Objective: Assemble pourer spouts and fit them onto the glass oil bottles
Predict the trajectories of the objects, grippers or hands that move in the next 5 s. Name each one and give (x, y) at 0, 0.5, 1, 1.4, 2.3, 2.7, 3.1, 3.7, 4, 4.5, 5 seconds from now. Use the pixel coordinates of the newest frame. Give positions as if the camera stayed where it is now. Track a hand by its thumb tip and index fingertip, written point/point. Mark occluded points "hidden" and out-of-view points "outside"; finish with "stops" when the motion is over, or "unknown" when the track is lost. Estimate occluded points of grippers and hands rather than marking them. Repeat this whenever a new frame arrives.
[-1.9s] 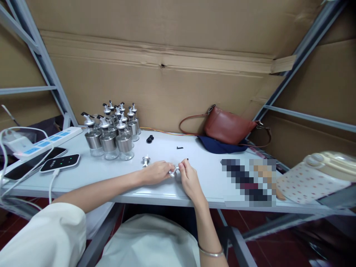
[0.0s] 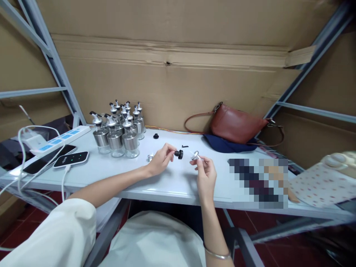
silver pourer spout: (196, 156) (185, 159) (184, 159) (184, 160) (183, 160) (182, 163) (181, 166) (178, 169) (184, 157) (181, 154) (179, 155)
black ribbed stopper: (179, 154) (180, 156) (181, 157) (179, 159) (183, 159) (181, 160) (180, 163) (180, 163) (184, 160) (182, 158) (180, 159)
left hand: (173, 151)/(174, 152) (174, 152)/(175, 154) (180, 159)/(180, 155) (180, 163)/(181, 159) (182, 161)/(181, 155) (180, 165)/(177, 161) (180, 168)/(175, 162) (176, 169)/(175, 163) (180, 164)/(181, 158) (181, 164)/(183, 155) (179, 164)/(184, 152)
right hand: (198, 159)/(196, 158) (189, 161)/(187, 161) (188, 161)/(185, 161) (188, 162)/(184, 162) (185, 164)/(185, 157) (184, 165)/(182, 158) (183, 167)/(179, 161) (181, 168)/(180, 163) (181, 164)/(185, 160) (183, 162)/(181, 157) (182, 163)/(183, 153)

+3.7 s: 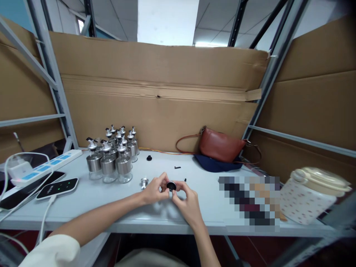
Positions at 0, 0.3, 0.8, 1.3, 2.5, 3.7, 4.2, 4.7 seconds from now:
silver pourer spout: (171, 193) (176, 179) (173, 176) (172, 177) (175, 176) (171, 183) (174, 180) (180, 187)
black ribbed stopper: (171, 186) (175, 183) (173, 181) (171, 182) (174, 185) (175, 185) (173, 187) (176, 195)
small black spout lever: (177, 168) (177, 168) (177, 168) (177, 168) (177, 168) (181, 174) (183, 181) (182, 180)
left hand: (169, 193)/(167, 186) (173, 187)/(174, 180) (173, 187)/(175, 177) (172, 187)/(176, 174) (174, 189)/(179, 180) (175, 188)/(176, 182) (174, 191)/(177, 184) (174, 198)/(182, 194)
right hand: (174, 191)/(172, 186) (173, 187)/(177, 183) (175, 185)/(174, 180) (175, 186)/(175, 175) (179, 184)/(177, 182) (184, 179)/(183, 181) (183, 186)/(186, 191) (184, 185)/(187, 190)

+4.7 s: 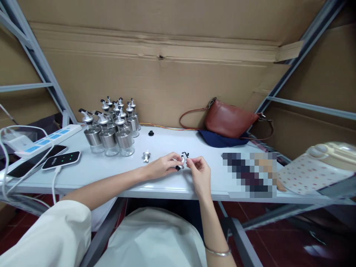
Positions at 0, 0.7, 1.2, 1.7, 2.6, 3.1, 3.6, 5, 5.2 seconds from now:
silver pourer spout: (183, 160) (182, 161) (180, 157) (179, 160) (181, 162) (187, 163) (190, 160) (202, 140) (190, 133)
black ribbed stopper: (179, 168) (179, 167) (177, 162) (178, 167) (182, 165) (190, 165) (197, 165) (198, 147) (187, 141)
small black spout lever: (185, 154) (184, 156) (181, 151) (180, 155) (177, 157) (182, 162) (186, 159) (208, 134) (195, 124)
glass oil bottle with steel sleeve: hidden hidden hidden hidden hidden hidden (105, 101) (177, 163) (176, 164)
left hand: (177, 170)/(185, 166) (178, 170)/(183, 166) (176, 164)/(181, 160) (178, 170)/(180, 165) (173, 159)/(177, 151) (114, 113)/(110, 111) (112, 73)/(97, 76) (189, 155)/(186, 144) (188, 157)/(188, 149)
right hand: (187, 158)/(190, 163) (186, 160)/(187, 158) (176, 165)/(181, 149) (177, 166)/(180, 156) (182, 161)/(180, 161) (188, 158)/(188, 165) (191, 157)/(190, 163) (193, 155)/(200, 137) (183, 154)/(187, 129)

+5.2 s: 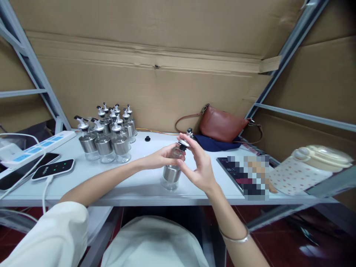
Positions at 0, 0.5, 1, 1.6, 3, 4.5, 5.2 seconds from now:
silver pourer spout: (186, 139) (178, 142) (177, 144) (178, 146) (175, 147) (102, 136) (103, 126)
black ribbed stopper: (183, 147) (176, 149) (175, 150) hidden hidden hidden hidden
small black spout lever: (190, 131) (180, 134) (179, 136) (179, 140) (175, 143) hidden hidden
glass oil bottle with steel sleeve: (172, 170) (171, 170) (171, 171) (171, 171) (169, 174) (107, 158) (108, 146)
left hand: (184, 163)/(184, 155) (182, 168)/(180, 161) (173, 140)/(183, 156) (174, 145)/(183, 151) (174, 146)/(179, 150) (102, 140)/(107, 134) (64, 110)/(66, 105)
right hand: (179, 160)/(183, 136) (175, 159)/(171, 140) (175, 158)/(171, 145) (175, 158)/(168, 149) (177, 167)/(176, 151) (183, 171)/(186, 161) (181, 172)/(181, 164)

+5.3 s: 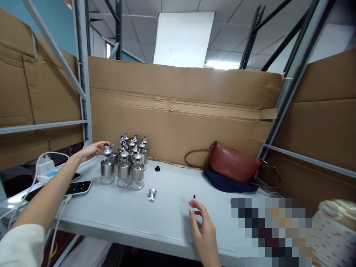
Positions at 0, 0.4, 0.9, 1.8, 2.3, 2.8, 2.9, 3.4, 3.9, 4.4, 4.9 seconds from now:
glass oil bottle with steel sleeve: (113, 158) (113, 158) (88, 154) (101, 161) (107, 161) (114, 160) stops
silver pourer spout: (152, 194) (152, 194) (152, 194) (152, 194) (152, 194) (152, 194) (152, 194) (167, 198) (181, 202) (183, 204) (181, 202)
left hand: (104, 148)/(107, 142) (113, 152)/(110, 145) (83, 140)/(82, 132) (101, 148)/(99, 147) unknown
right hand: (192, 211)/(190, 203) (191, 212)/(190, 204) (191, 212)/(190, 203) (191, 212)/(191, 202) (191, 214)/(190, 203) (191, 213)/(190, 203) (191, 213)/(190, 203) (187, 210)/(184, 208) (179, 206)/(180, 206) (186, 202)/(185, 217) (181, 205)/(181, 212)

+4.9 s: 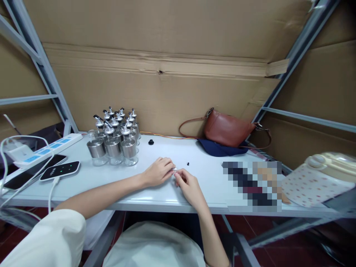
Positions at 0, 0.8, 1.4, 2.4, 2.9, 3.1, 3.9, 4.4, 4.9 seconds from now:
silver pourer spout: (174, 171) (160, 165) (147, 159) stops
glass oil bottle with steel sleeve: (129, 150) (129, 150) (129, 150) (165, 181) (166, 184) (167, 186) (167, 184) (131, 156) (130, 150)
assembled pourer spout with black lever: (125, 131) (125, 131) (125, 131) (168, 153) (169, 156) (169, 157) (186, 148) (173, 172) (172, 174)
left hand: (174, 172)/(174, 171) (158, 160)/(157, 156) (129, 133)/(118, 124) (170, 158)/(173, 153) (169, 159)/(177, 157) (167, 160)/(176, 155) (171, 158)/(178, 163) (136, 133)/(135, 136) (133, 132)/(131, 129)
right hand: (175, 173)/(175, 180) (175, 174)/(174, 180) (175, 175)/(174, 180) (169, 161)/(166, 147) (172, 164)/(167, 151) (171, 164)/(166, 150) (192, 148)/(181, 149) (173, 176)/(171, 171) (171, 179)/(170, 173)

